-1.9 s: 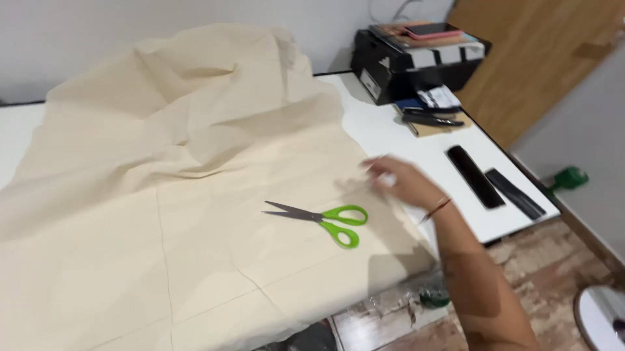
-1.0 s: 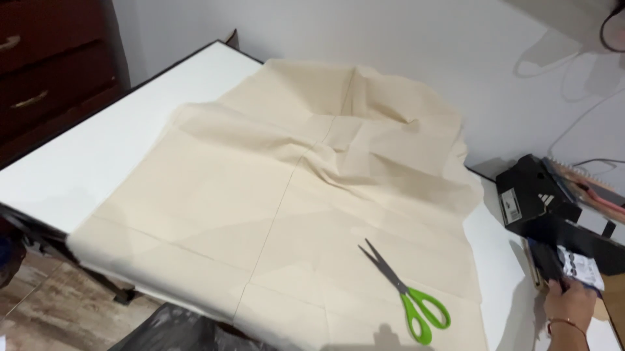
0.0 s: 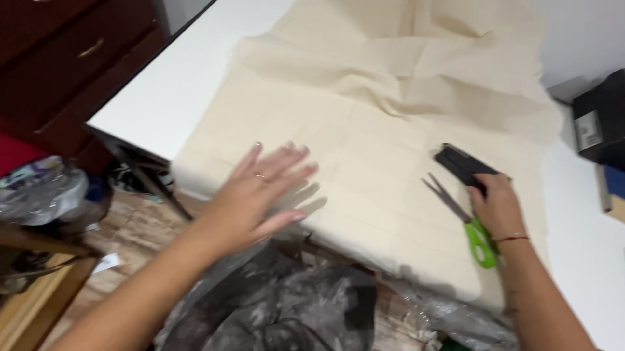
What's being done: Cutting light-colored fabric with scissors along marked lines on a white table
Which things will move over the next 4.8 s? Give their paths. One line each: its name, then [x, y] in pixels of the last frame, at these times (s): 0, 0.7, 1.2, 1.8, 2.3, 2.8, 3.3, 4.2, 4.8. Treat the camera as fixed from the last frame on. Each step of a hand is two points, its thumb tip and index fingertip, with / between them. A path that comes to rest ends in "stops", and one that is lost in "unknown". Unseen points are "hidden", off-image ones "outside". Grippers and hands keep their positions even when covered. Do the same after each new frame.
green-handled scissors: [466, 219] [466, 219] [483, 256] [492, 262] [339, 348] [321, 293] [319, 279] [315, 283] [319, 266]
black stapler: [469, 168] [448, 172] stops
cream fabric sheet with marked lines: [366, 132] [366, 132] [375, 159] [376, 185] [359, 179] [358, 175] [348, 171] stops
left hand: [307, 219]/[322, 181] [309, 271]/[320, 260] [297, 253]/[307, 254] [260, 278]/[285, 260] [287, 298]/[288, 297] [287, 305]/[289, 303] [280, 306]/[284, 306] [279, 313]/[280, 311] [279, 313]/[264, 306]
right hand: [471, 189]/[476, 174] [453, 192]/[457, 178] [493, 279]/[489, 248] [508, 296]/[513, 263] outside [307, 327]/[306, 299] [302, 313]/[306, 291] [296, 317]/[306, 295] [306, 296]/[311, 273]

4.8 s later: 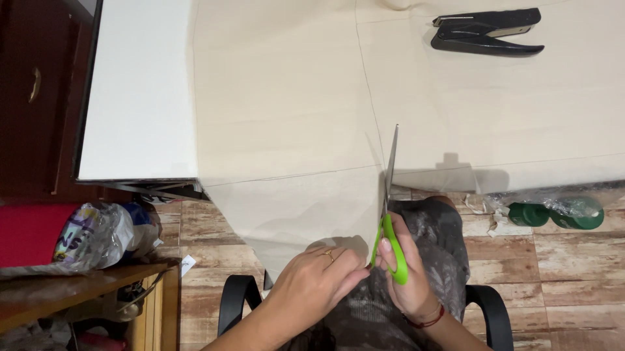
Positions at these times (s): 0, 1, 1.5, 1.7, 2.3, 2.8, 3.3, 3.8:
green-handled scissors: [386, 210] [383, 208] [388, 208] [387, 208] [387, 203] [385, 179] [384, 180] [389, 156]
cream fabric sheet with marked lines: [391, 98] [389, 98] [390, 98] [391, 97] [392, 95] [395, 91] [395, 89] [407, 78]
left hand: [367, 271]/[349, 272] [361, 269]/[343, 275] [357, 269]/[339, 276] stops
right hand: [382, 240]/[375, 212] [375, 238]/[370, 217] [381, 241]/[375, 217] [380, 240]/[374, 214] [379, 236]/[374, 210] [380, 210]/[372, 195] [377, 211]/[370, 193] [385, 183]/[374, 168]

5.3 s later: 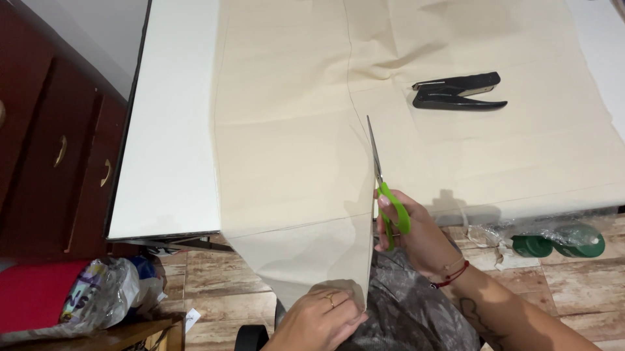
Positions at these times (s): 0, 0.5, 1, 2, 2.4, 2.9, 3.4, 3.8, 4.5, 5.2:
green-handled scissors: [381, 181] [379, 179] [374, 158] [369, 140] [368, 142] [379, 150] [463, 84] [453, 98] [494, 73] [521, 46]
black stapler: [457, 92] [457, 92] [457, 92] [457, 92] [457, 92] [457, 92] [443, 97] [450, 110] [492, 88] [516, 62]
cream fabric sheet with marked lines: [395, 122] [395, 119] [395, 113] [396, 110] [397, 109] [395, 112] [392, 105] [388, 94] [406, 99] [391, 99]
left hand: [367, 313]/[347, 319] [365, 313]/[350, 316] [364, 310]/[341, 317] [362, 311]/[339, 317] [362, 312]/[340, 317] [359, 318]/[339, 325] [347, 310]/[352, 306] [307, 175]/[295, 142] [375, 97]/[372, 68] [293, 78]/[291, 58]
right hand: [381, 200]/[366, 197] [377, 200]/[365, 192] [373, 168]/[368, 180] [367, 144]/[369, 162] [365, 149]/[370, 167] [383, 161]/[366, 167] [461, 120]/[464, 86] [459, 132]/[458, 96] [487, 109]/[503, 67] [512, 82]/[532, 45]

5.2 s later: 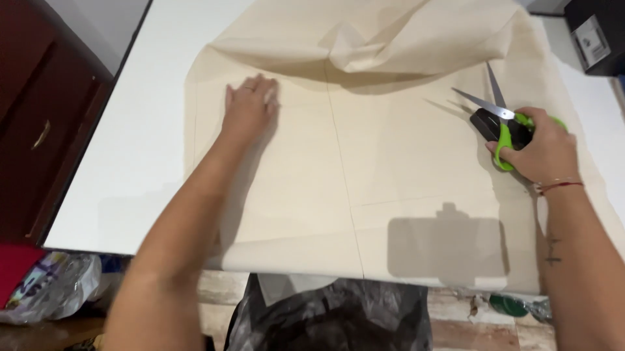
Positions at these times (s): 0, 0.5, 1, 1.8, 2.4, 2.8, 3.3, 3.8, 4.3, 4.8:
green-handled scissors: [506, 114] [423, 115] [425, 309] [370, 262] [369, 262] [369, 249] [368, 240] [369, 235] [366, 211] [364, 214]
black stapler: [498, 130] [419, 131] [440, 138] stops
cream fabric sheet with marked lines: [371, 141] [370, 163] [374, 172] [372, 169] [370, 166] [370, 164] [371, 163] [370, 161] stops
left hand: [276, 105]/[277, 85] [327, 272]/[354, 270] [352, 278]/[347, 276] [352, 278]/[351, 276] [351, 279]/[350, 275] [349, 280]/[350, 278] stops
right hand: [493, 148]/[518, 115] [420, 149]/[435, 109] [453, 331]/[423, 307] [371, 288]/[361, 270] [366, 292]/[359, 266] [364, 277]/[358, 258] [363, 264]/[355, 249] [368, 266]/[367, 244] [363, 230]/[355, 232] [358, 236]/[353, 232]

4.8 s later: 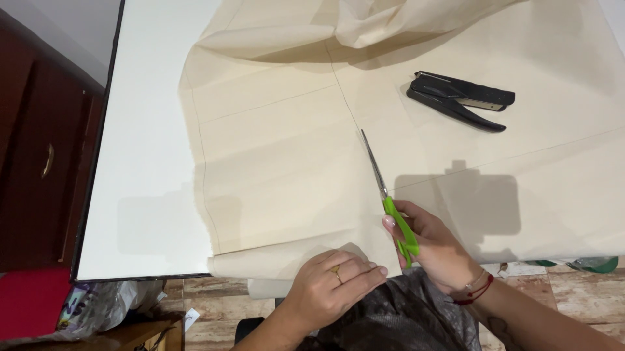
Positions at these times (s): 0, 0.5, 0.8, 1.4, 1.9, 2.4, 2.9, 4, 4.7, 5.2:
green-handled scissors: [385, 196] [377, 170] [376, 173] [370, 152] [367, 156] [362, 134] [360, 137] [448, 86] [495, 116] [496, 134]
black stapler: [459, 99] [459, 99] [459, 99] [459, 99] [459, 99] [459, 99] [459, 99] [441, 93] [493, 130] [496, 137]
cream fabric sheet with marked lines: [388, 137] [389, 134] [391, 133] [393, 131] [389, 130] [390, 129] [390, 129] [394, 115] [422, 123] [393, 112]
left hand: [382, 275]/[382, 273] [384, 277]/[382, 276] [381, 278]/[382, 277] [383, 282]/[379, 281] [379, 283]/[377, 283] [380, 290]/[377, 286] [380, 294]/[376, 288] [310, 170]/[298, 131] [337, 84]/[338, 63] [321, 26]/outside
right hand: [383, 221]/[376, 215] [377, 187]/[372, 195] [372, 192]/[366, 193] [368, 167]/[362, 176] [362, 173]/[357, 173] [360, 147]/[358, 155] [356, 154]/[353, 156] [443, 122]/[455, 76] [493, 155]/[498, 110] [493, 162]/[495, 118]

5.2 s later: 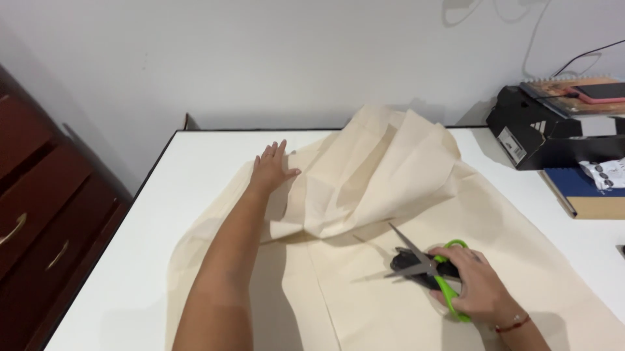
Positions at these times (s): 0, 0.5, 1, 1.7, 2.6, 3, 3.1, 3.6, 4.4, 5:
green-handled scissors: [432, 267] [434, 275] [437, 271] [462, 308] [477, 304] [469, 299] [455, 284] [365, 202] outside outside
black stapler: [424, 270] [428, 276] [427, 273] [444, 300] [458, 302] [450, 311] [433, 294] [355, 216] [364, 230] [364, 230]
cream fabric sheet with marked lines: [356, 239] [352, 218] [336, 230] [345, 238] [345, 237] [327, 276] [333, 275] [331, 277] [331, 290] [324, 292]
left hand: [300, 172]/[284, 142] [201, 120]/[202, 109] [305, 200]/[308, 182] [329, 149]/[305, 136] [275, 270]/[281, 239] outside/[330, 332] outside outside outside outside
right hand: [432, 293]/[429, 253] [445, 295]/[433, 259] [438, 294]/[432, 256] [460, 329]/[457, 282] [479, 339]/[469, 281] [469, 334]/[461, 286] [449, 319]/[445, 268] [360, 230]/[373, 201] outside outside

